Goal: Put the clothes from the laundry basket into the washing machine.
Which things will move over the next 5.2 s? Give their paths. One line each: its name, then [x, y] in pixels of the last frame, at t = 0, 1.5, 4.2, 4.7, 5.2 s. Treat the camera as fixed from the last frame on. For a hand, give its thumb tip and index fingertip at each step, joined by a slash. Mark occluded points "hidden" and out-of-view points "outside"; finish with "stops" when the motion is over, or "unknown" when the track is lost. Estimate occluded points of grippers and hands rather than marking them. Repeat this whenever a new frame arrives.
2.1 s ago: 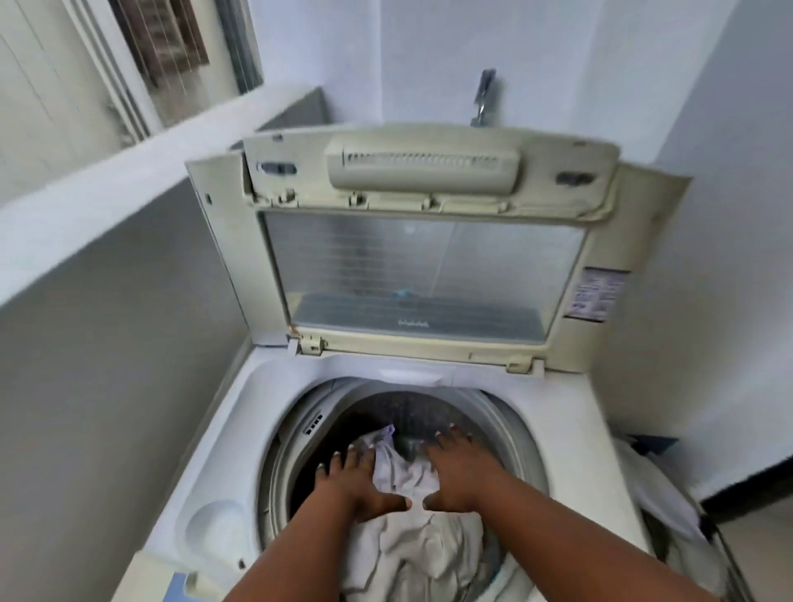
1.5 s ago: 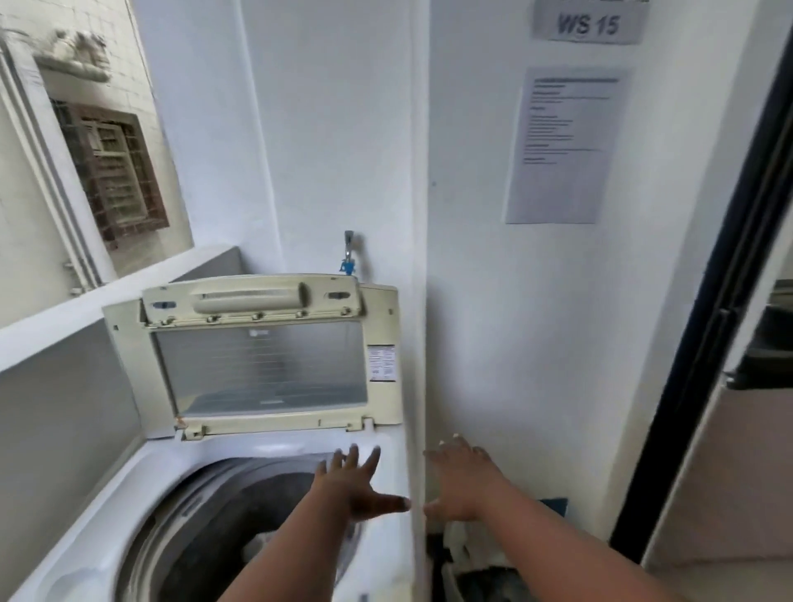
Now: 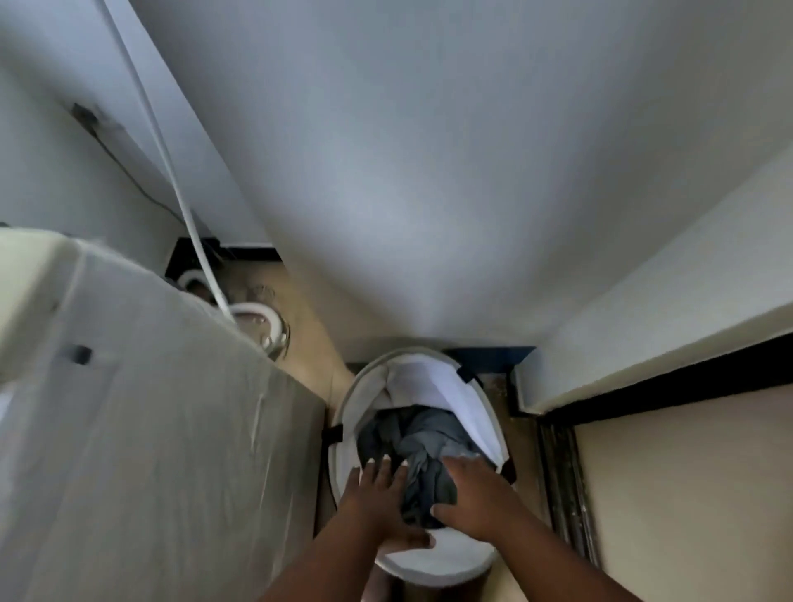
blue denim jeans: [419, 453] [422, 455] hidden hidden outside
left hand: [433, 533]/[405, 453] [407, 461]/[406, 453] unknown
right hand: [429, 502]/[444, 447] [452, 448]/[449, 441] unknown

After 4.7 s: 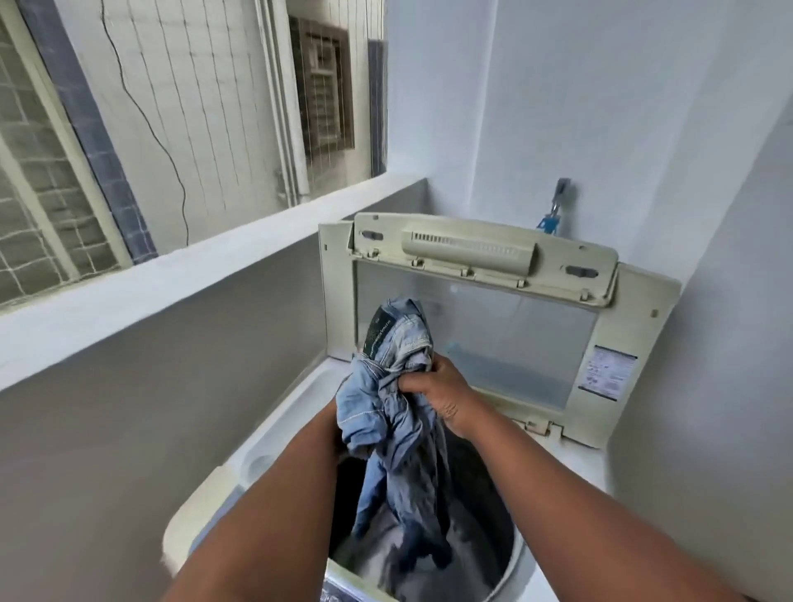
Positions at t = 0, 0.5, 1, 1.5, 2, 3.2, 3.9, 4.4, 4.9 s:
blue denim jeans: [396, 416] [407, 496] [402, 545] [418, 525] stops
right hand: [391, 387]/[392, 370] [417, 474]/[414, 455] [418, 519]/[431, 484] [415, 532]/[441, 483] [557, 601]/[582, 512] outside outside outside outside

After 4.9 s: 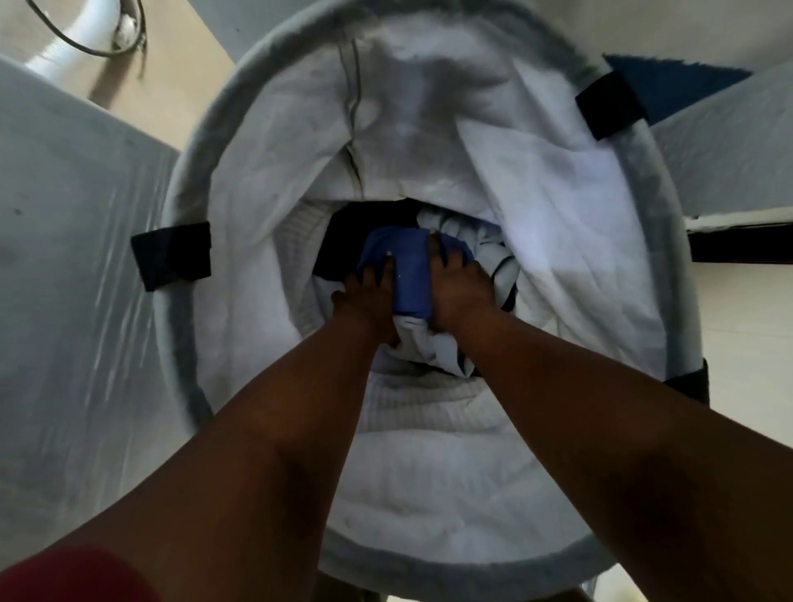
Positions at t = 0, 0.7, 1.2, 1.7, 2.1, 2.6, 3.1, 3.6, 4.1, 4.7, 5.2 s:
blue and light grey clothes bundle: [415, 283] [442, 319] hidden hidden hidden hidden hidden hidden hidden hidden hidden
left hand: [404, 341]/[388, 254] [409, 355]/[412, 304] unknown
right hand: [428, 316]/[436, 234] [445, 366]/[468, 331] unknown

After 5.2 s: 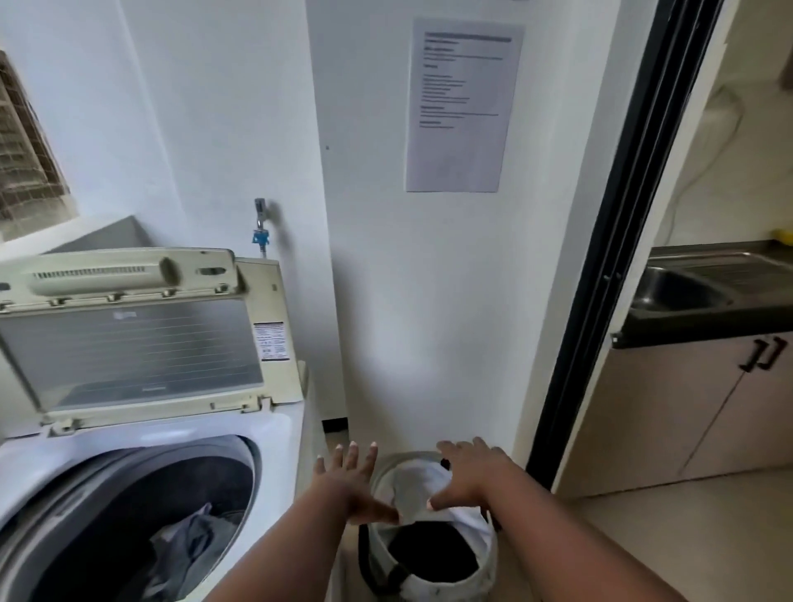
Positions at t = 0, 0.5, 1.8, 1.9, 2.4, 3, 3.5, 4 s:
black clothes bundle: [431, 550] [431, 550] [431, 550] [431, 550] [429, 557] [433, 560] [437, 487] [409, 401]
left hand: [403, 513]/[373, 436] [430, 468]/[406, 426] [433, 560]/[413, 528] [433, 561]/[412, 528] [429, 569]/[401, 546] [425, 559]/[421, 556] [428, 494]/[424, 487] [382, 396]/[390, 389]
right hand: [426, 504]/[439, 441] [450, 453]/[464, 421] [436, 574]/[447, 538] [435, 575]/[449, 536] [432, 572]/[458, 540] [443, 556]/[448, 556] [451, 492]/[450, 491] [427, 404]/[419, 394]

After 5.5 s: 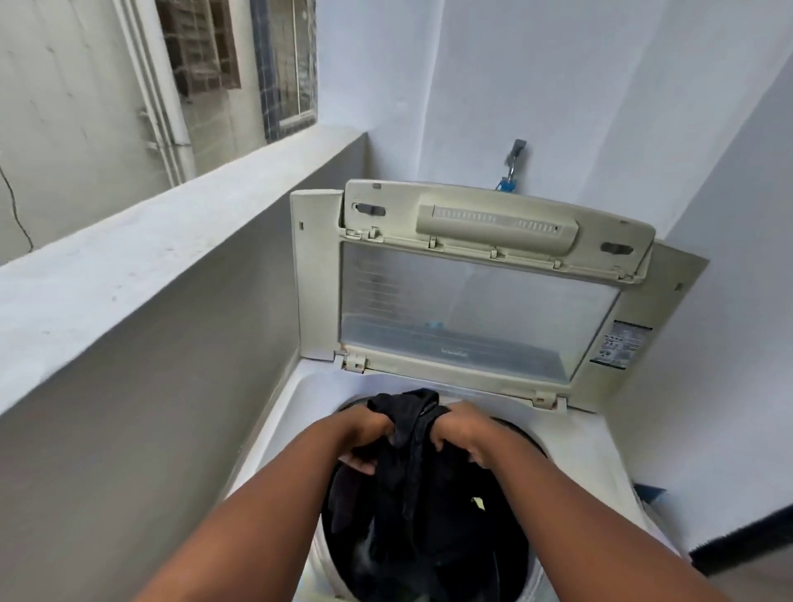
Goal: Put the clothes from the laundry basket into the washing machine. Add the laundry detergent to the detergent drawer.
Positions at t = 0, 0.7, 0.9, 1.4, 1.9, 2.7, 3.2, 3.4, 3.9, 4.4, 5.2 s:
black clothes bundle: [415, 484] [415, 511] [413, 512] [441, 517] [441, 517] [441, 517] [441, 517] [441, 517] [441, 517] hidden hidden
white detergent drawer: [443, 397] [443, 397] [443, 397] [443, 397] [446, 398] [443, 402] [442, 414] [443, 413] [443, 413] hidden hidden
left hand: [393, 441]/[393, 438] [391, 504]/[393, 499] [401, 502]/[375, 488] [420, 377]/[421, 393] [429, 386]/[429, 395] [426, 390]/[432, 407] [421, 415]/[428, 427] [416, 425]/[403, 446] [400, 549]/[341, 468] unknown
right hand: [437, 446]/[432, 430] [425, 503]/[423, 495] [420, 500]/[421, 484] [464, 395]/[455, 403] [461, 388]/[450, 400] [461, 398]/[450, 408] [463, 419]/[453, 425] [458, 432]/[449, 451] [411, 560]/[441, 472] unknown

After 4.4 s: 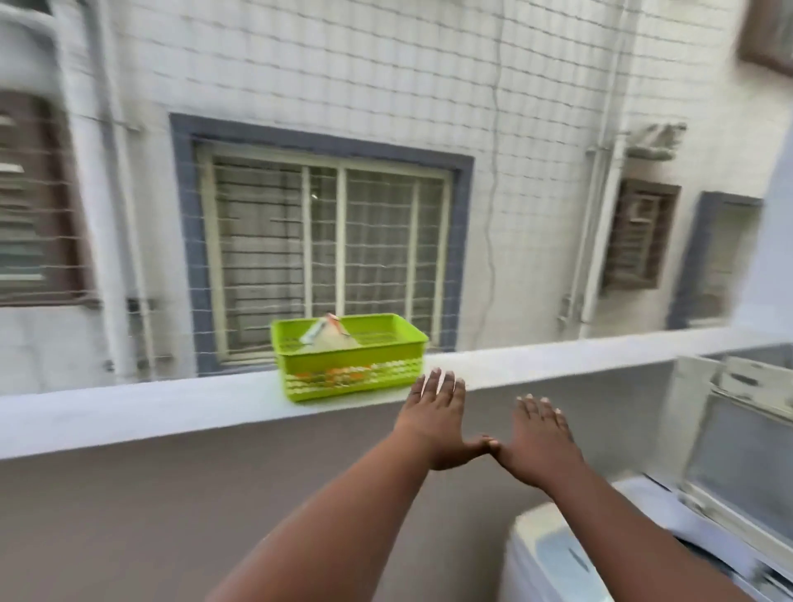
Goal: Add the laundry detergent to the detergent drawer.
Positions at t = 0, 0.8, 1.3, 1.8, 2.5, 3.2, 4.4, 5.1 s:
orange and white detergent bag: [330, 341] [330, 341] [326, 345] [323, 353] [326, 365] [328, 363] [330, 357] hidden
metal spoon: hidden hidden [375, 362] [341, 321] [337, 361] [341, 368] [370, 344] [649, 367]
left hand: [495, 438]/[459, 371] [338, 322]/[334, 301] [336, 316]/[332, 325] [344, 319]/[331, 322] [351, 322]/[349, 324] [354, 324]/[352, 322] [358, 313]/[359, 304] [557, 291]/[574, 318]
right hand: [481, 427]/[521, 391] [388, 342]/[387, 341] [389, 360]/[399, 360] [345, 317]/[342, 321] [344, 360]/[332, 357] [349, 368]/[344, 366] [386, 341]/[381, 345] [675, 368]/[667, 368]

